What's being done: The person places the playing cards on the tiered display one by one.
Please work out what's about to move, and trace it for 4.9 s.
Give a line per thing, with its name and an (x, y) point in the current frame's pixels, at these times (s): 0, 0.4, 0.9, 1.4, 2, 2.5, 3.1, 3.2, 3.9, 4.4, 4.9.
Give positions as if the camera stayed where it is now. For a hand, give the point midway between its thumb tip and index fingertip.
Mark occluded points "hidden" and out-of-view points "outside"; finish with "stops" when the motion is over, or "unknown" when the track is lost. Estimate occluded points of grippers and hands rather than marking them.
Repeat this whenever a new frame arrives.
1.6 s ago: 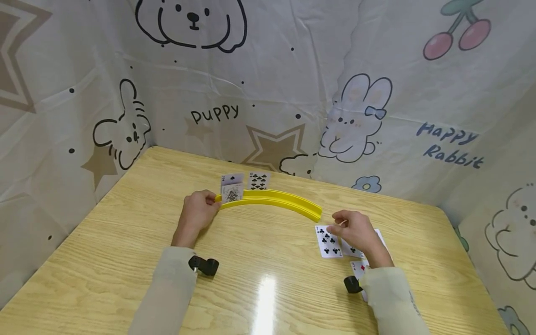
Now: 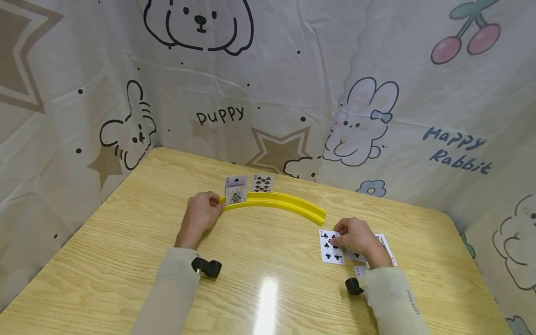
six of clubs playing card: (332, 247) (332, 247) (331, 247) (331, 247) (325, 244) (319, 238) (313, 228) (312, 227) (304, 219) (295, 212) (286, 208)
right hand: (330, 236) (330, 235) (330, 236) (332, 237) (330, 232) (326, 228) (319, 220) (318, 219) (311, 213) (302, 208) (293, 202)

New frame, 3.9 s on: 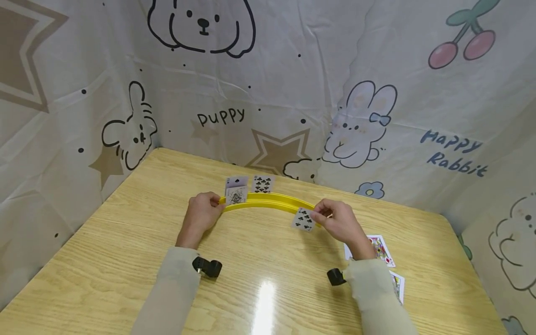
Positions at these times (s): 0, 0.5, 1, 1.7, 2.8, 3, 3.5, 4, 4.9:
six of clubs playing card: (304, 220) (295, 213) (286, 208) (278, 202) (264, 195) (263, 195) stops
right hand: (310, 214) (302, 208) (293, 203) (284, 197) (270, 191) (269, 192) (267, 192) (265, 191) (268, 187)

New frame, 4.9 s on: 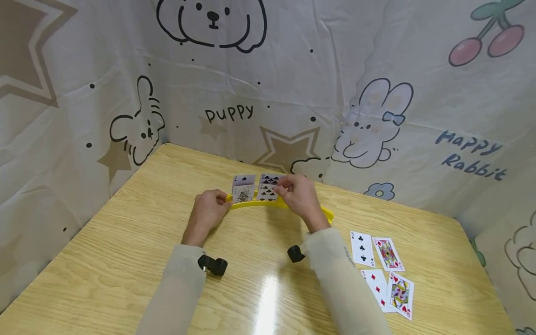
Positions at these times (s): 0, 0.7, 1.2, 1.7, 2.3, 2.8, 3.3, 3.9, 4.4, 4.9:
right hand: (275, 186) (290, 193) (300, 198) (307, 206) (317, 216) (329, 223) (344, 230) (360, 237) (374, 249) (384, 257)

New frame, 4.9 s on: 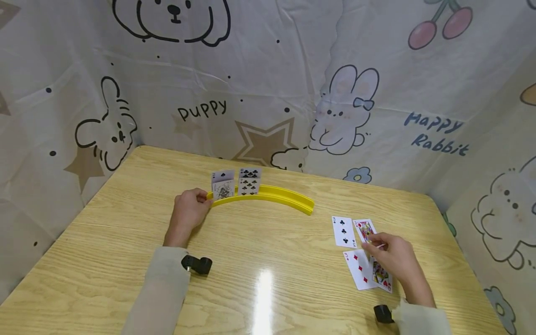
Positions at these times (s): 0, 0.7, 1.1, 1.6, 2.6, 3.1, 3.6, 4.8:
queen of hearts playing card: (380, 272) (380, 272) (381, 271) (381, 271) (378, 274) (378, 271) (372, 257) (347, 231)
right hand: (363, 239) (378, 250) (382, 255) (381, 258) (378, 258) (378, 254) (375, 243) (355, 224)

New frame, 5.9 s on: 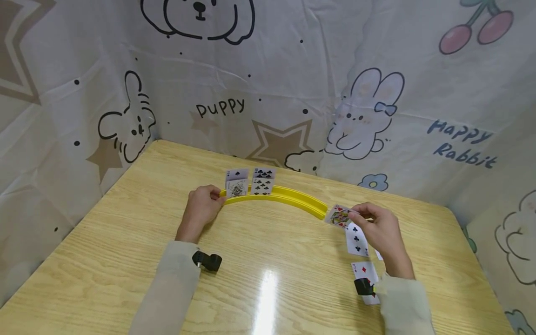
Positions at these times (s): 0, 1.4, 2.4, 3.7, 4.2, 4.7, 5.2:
queen of hearts playing card: (339, 217) (315, 195) (299, 181) (292, 181) stops
right hand: (347, 211) (322, 190) (306, 177) (298, 177) (298, 179) (306, 180) (318, 191)

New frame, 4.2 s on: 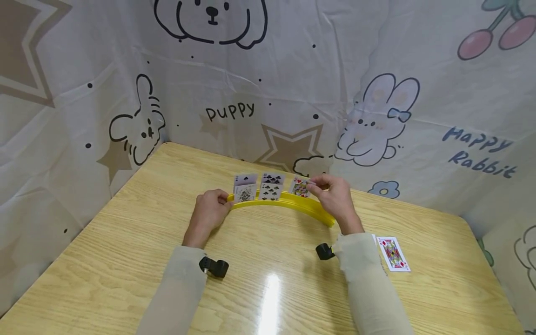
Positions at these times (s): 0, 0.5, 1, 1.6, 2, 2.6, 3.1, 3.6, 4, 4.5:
right hand: (307, 184) (316, 185) (328, 197) (342, 211) (351, 223) (357, 242) (364, 255) (371, 265) (375, 272) (376, 274)

